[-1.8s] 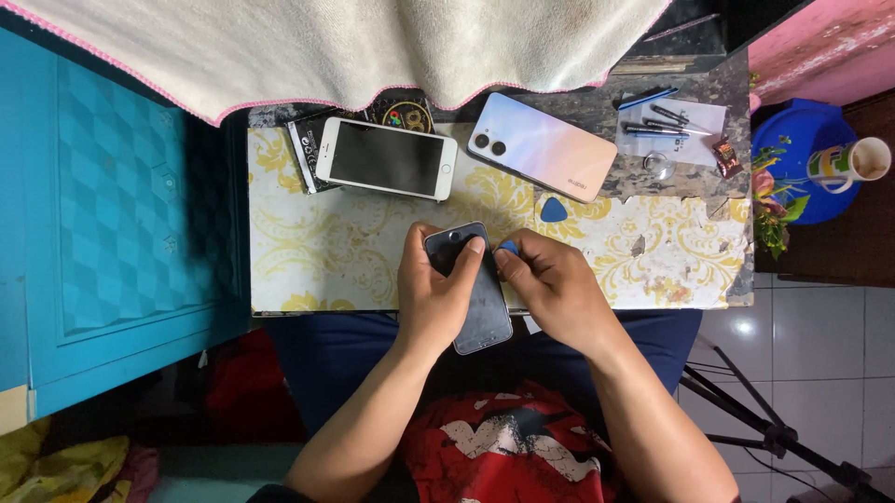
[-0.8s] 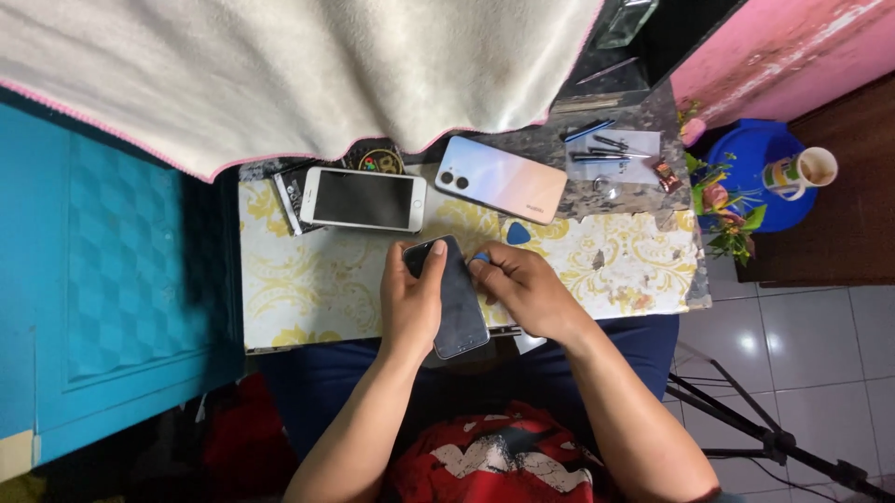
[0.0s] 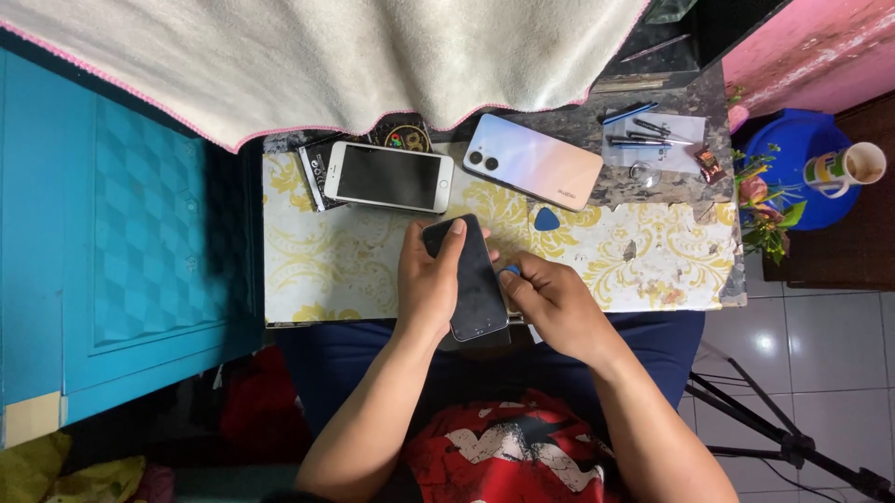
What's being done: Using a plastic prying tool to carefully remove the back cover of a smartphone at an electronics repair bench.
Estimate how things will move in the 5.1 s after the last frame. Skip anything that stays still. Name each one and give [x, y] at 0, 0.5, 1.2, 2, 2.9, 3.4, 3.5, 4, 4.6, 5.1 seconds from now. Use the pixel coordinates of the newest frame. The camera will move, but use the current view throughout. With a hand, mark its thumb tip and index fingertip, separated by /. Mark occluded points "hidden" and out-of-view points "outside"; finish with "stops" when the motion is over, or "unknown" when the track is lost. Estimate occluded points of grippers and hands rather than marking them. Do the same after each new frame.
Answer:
black-screen silver smartphone: [468, 279] [463, 279] [460, 277] [460, 229] [437, 234] [445, 242] [445, 241] [453, 250] [459, 251] [450, 234]
blue triangular prying pick: [512, 271] [515, 286] [513, 285] [528, 233] [530, 231] [530, 242] [530, 246] [521, 243] [515, 242] [539, 226]
left hand: [465, 219]/[458, 233] [456, 217]/[452, 227] [453, 215]/[449, 224] [416, 227]/[410, 206] [472, 241]/[452, 218] [478, 246]/[462, 227] [478, 246]/[464, 226] [491, 251]/[480, 235] [495, 248]/[486, 235] [476, 234]/[461, 198]
right hand: [511, 274]/[512, 298] [507, 294]/[512, 318] [506, 294]/[511, 318] [534, 236]/[524, 248] [526, 237]/[530, 234] [528, 244]/[532, 238] [526, 246]/[528, 239] [524, 245]/[524, 236] [519, 243]/[513, 235] [538, 228]/[532, 222]

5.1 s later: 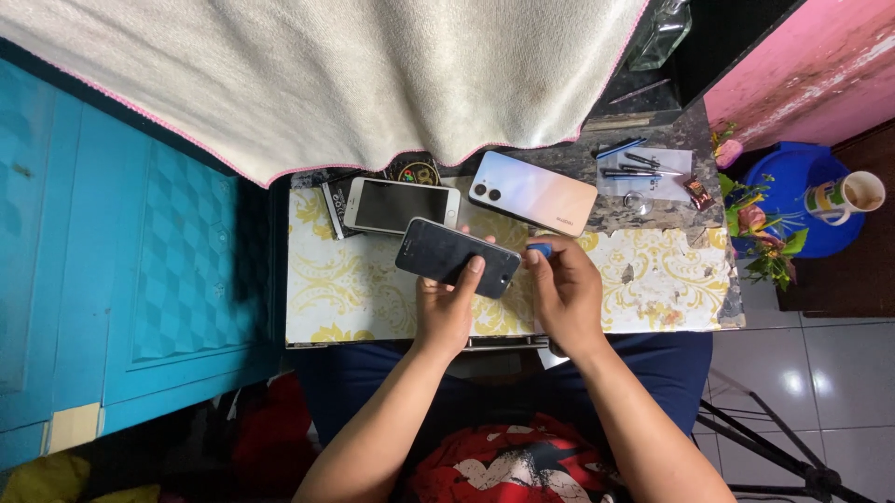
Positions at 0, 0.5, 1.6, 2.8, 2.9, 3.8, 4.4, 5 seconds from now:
blue triangular prying pick: [538, 250] [536, 262] [496, 274] [509, 275] [515, 270] [504, 260] [498, 261] [495, 261]
left hand: [481, 258]/[466, 226] [405, 262]/[451, 228] [459, 260]/[450, 220] [494, 278]/[436, 222] [498, 282]/[435, 225] [516, 279]/[442, 218] [508, 282]/[444, 233] [505, 281]/[442, 229]
right hand: [537, 252]/[532, 247] [527, 260]/[521, 260] [493, 280]/[494, 268] [509, 278]/[514, 277] [516, 275]/[520, 272] [506, 262]/[511, 260] [495, 263]/[508, 268] [488, 261]/[500, 268]

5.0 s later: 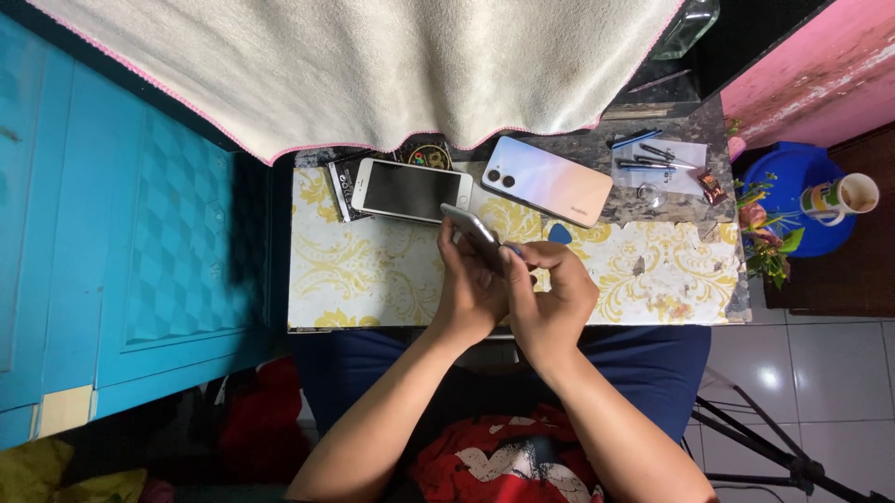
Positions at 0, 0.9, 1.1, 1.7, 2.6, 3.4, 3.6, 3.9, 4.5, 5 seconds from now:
black-screen silver smartphone: [474, 238] [463, 243] [455, 243] [471, 241] [481, 268] [473, 263] [470, 269] [518, 311] [530, 343] [514, 351]
blue triangular prying pick: [513, 249] [549, 248] [541, 256] [534, 259] [525, 263] stops
small black screwdriver: [659, 152] [659, 152] [659, 152] [659, 152] [659, 152] hidden hidden hidden [560, 274] [572, 282]
left hand: [516, 270]/[453, 215] [495, 277]/[487, 208] [449, 240]/[462, 193] [484, 253]/[468, 207] [516, 285]/[478, 205] [503, 277]/[470, 203] [505, 291]/[484, 235] [525, 355]/[532, 283] [550, 381]/[560, 289] [535, 403]/[568, 311]
right hand: [506, 249]/[518, 256] [541, 247]/[552, 247] [541, 261]/[537, 253] [521, 268]/[517, 262] [702, 167]/[704, 160] [678, 164]/[697, 155] [639, 210]/[648, 196] [551, 273]/[548, 263] [563, 273]/[559, 273] [564, 283]/[567, 284]

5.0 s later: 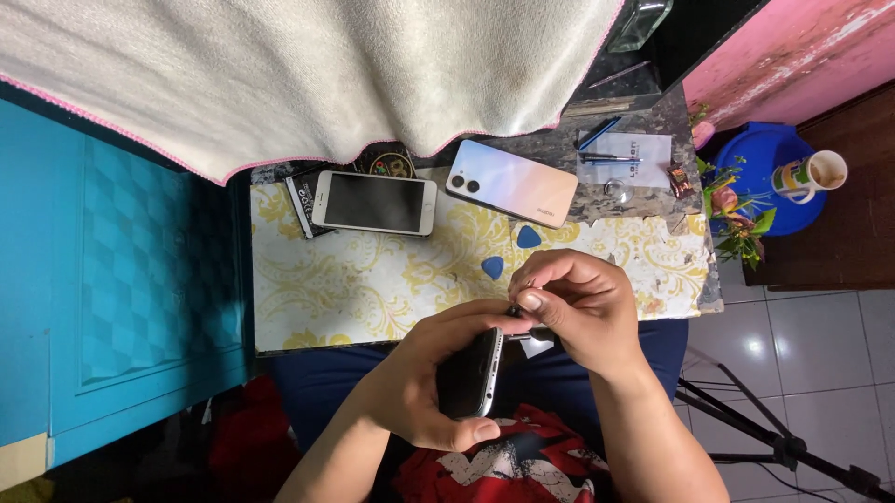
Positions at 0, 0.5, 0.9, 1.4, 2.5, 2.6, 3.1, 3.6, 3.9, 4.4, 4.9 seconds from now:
black-screen silver smartphone: [473, 373] [475, 369] [445, 330] [445, 315] [436, 315] [434, 315] [436, 313] [438, 317] [442, 317] [471, 349] [472, 319]
small black screwdriver: [515, 309] [519, 308] [593, 274] [595, 258] stops
small black screwdriver: [607, 156] [607, 156] [607, 156] [606, 163] [551, 256] [547, 257] [564, 271] [635, 244] [633, 240] [624, 235] [624, 235]
left hand: [496, 426]/[527, 327] [496, 419]/[529, 327] [478, 361]/[490, 281] [472, 333]/[485, 257] [462, 333]/[481, 255] [460, 331]/[480, 253] [460, 330]/[480, 252] [462, 332]/[483, 251] [468, 329]/[488, 250] [516, 388]/[497, 287] [515, 329]/[466, 279]
right hand: [525, 295]/[528, 295] [524, 296]/[533, 297] [582, 244]/[589, 239] [617, 159]/[616, 157] [562, 250]/[564, 249] [562, 252]/[564, 253] [580, 271]/[580, 274] [629, 240]/[643, 245] [634, 241]/[663, 239] [545, 316]/[541, 307] [537, 303]/[542, 308]

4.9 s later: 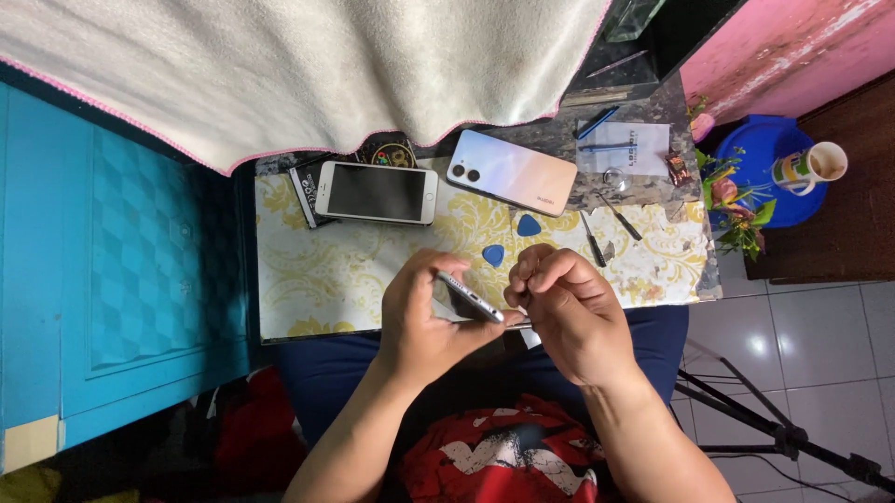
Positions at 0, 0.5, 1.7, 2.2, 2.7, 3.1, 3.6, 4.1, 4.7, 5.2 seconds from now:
black-screen silver smartphone: [470, 299] [454, 281] [480, 340] [480, 350] [480, 351] [481, 312] [476, 305] [470, 293] stops
small black screwdriver: hidden hidden [570, 319] [562, 321] [559, 324] [538, 264] [497, 209] [486, 206] stops
left hand: [512, 308]/[464, 259] [463, 284]/[447, 267] [495, 361]/[497, 301] [493, 367]/[499, 307] [494, 366]/[497, 308] [486, 321]/[499, 290] [477, 268]/[495, 250] [478, 255]/[490, 236] [490, 255]/[496, 238] [493, 253]/[497, 240]
right hand: [534, 284]/[539, 289] [523, 279]/[531, 293] [539, 339]/[628, 294] [537, 344]/[613, 306] [532, 346]/[608, 312] [531, 269]/[556, 245] [493, 211]/[503, 179] [489, 198]/[492, 170] [482, 200]/[487, 171] [481, 201]/[487, 167]

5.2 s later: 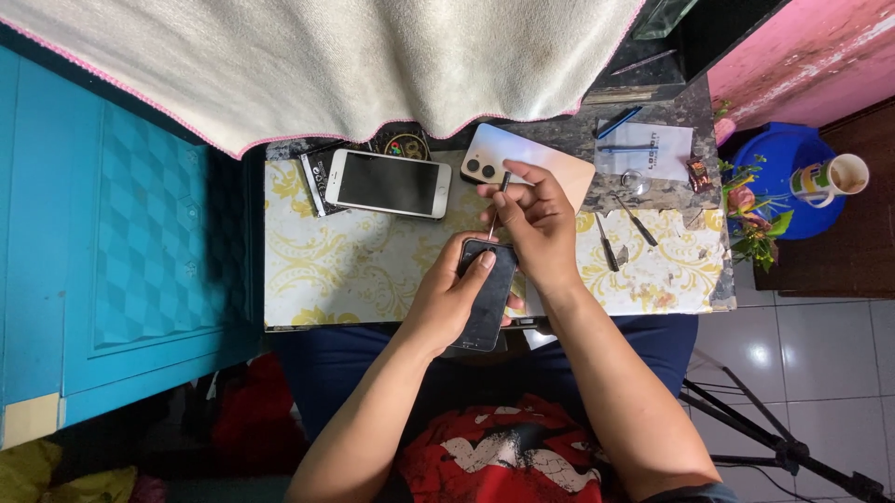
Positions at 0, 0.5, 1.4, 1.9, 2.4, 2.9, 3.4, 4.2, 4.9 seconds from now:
left hand: [510, 253]/[514, 239] [517, 256]/[518, 242] [523, 259]/[523, 249] [532, 265]/[531, 254] [531, 264]/[527, 257] [530, 264]/[526, 261] [529, 267]/[523, 268] [526, 271]/[520, 275] [527, 272]/[519, 280]

